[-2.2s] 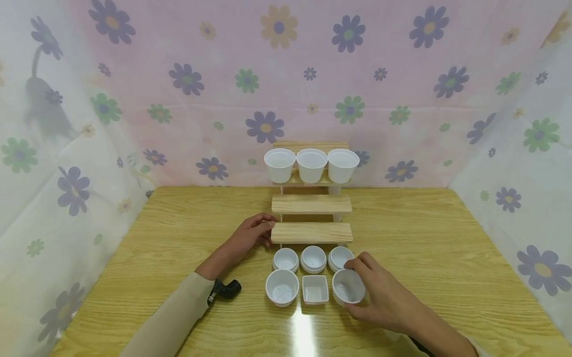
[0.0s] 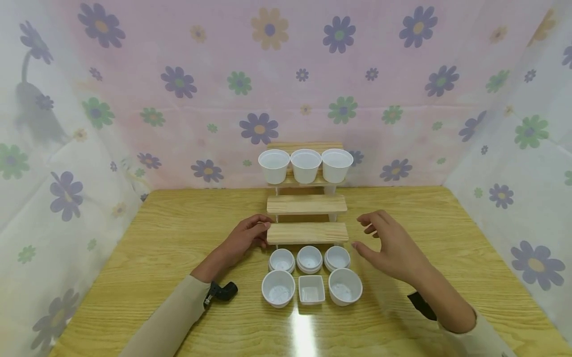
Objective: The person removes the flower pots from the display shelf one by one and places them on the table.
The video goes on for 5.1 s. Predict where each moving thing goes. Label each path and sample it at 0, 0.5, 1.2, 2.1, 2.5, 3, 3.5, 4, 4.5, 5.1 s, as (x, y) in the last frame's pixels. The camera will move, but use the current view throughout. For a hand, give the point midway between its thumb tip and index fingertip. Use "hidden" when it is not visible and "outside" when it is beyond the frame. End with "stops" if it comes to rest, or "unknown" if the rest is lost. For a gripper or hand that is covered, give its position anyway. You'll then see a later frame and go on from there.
white round plastic flower pot: (336, 165) (336, 165) (336, 165) (336, 165) (336, 165) (336, 165) (336, 165) (337, 166) (338, 168) (343, 174)
right hand: (350, 233) (349, 216) (347, 193) (341, 168) (336, 164) (333, 163) (332, 165) (334, 165) (336, 166) (340, 174)

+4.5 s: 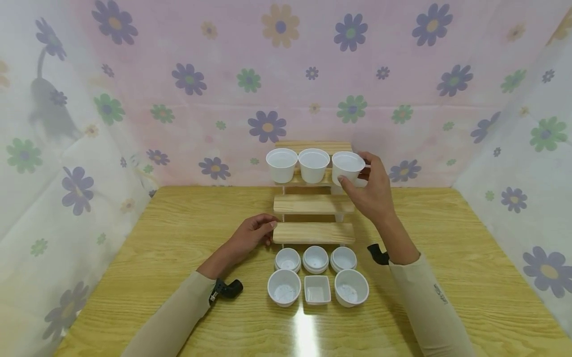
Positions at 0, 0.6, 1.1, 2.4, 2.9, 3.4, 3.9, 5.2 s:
white round plastic flower pot: (347, 168) (352, 174) (353, 180) (367, 208) (371, 216) (377, 226) (381, 240) (375, 255)
right hand: (344, 166) (349, 174) (349, 180) (362, 206) (365, 216) (371, 227) (373, 239) (366, 256)

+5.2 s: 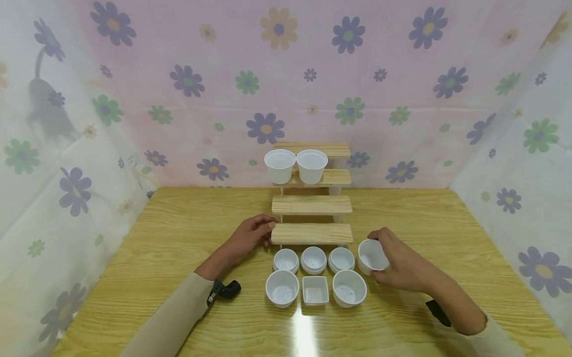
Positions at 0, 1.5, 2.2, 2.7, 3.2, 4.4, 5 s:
right hand: (364, 256) (360, 234) (350, 220) (344, 211) (339, 200) (332, 187) (326, 177)

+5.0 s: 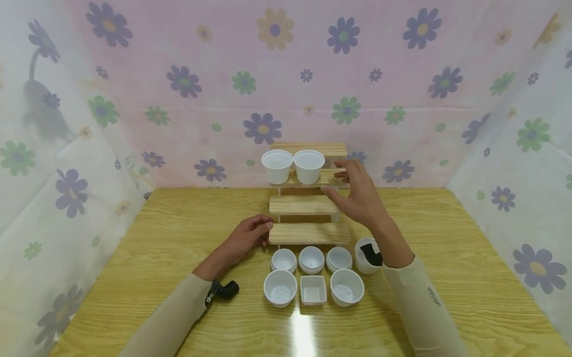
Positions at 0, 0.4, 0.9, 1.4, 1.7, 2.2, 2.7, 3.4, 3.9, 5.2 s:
white round plastic flower pot: (308, 166) (308, 166) (308, 166) (308, 166) (309, 165) (308, 166) (308, 165) (311, 166) (315, 168) (326, 181)
right hand: (323, 177) (320, 174) (316, 170) (312, 165) (310, 163) (303, 164) (303, 164) (308, 164) (312, 166) (322, 181)

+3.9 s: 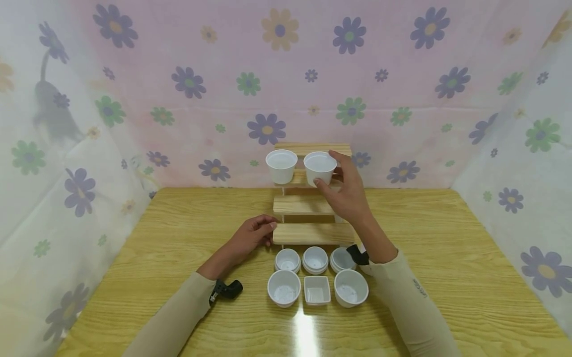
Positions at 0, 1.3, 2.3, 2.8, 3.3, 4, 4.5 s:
white round plastic flower pot: (319, 169) (330, 182) (346, 198) (351, 203) (361, 211) (381, 223) (390, 229)
right hand: (316, 167) (327, 182) (340, 196) (344, 202) (354, 208) (372, 221) (382, 226)

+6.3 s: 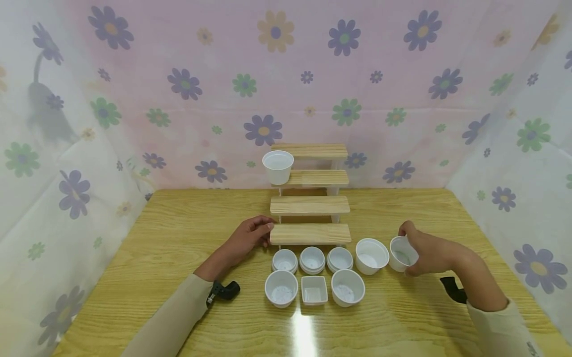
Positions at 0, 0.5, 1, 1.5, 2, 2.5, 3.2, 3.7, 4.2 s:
right hand: (396, 255) (394, 255) (392, 253) (387, 235) (381, 206) (363, 186) (332, 169) (311, 163) (291, 158)

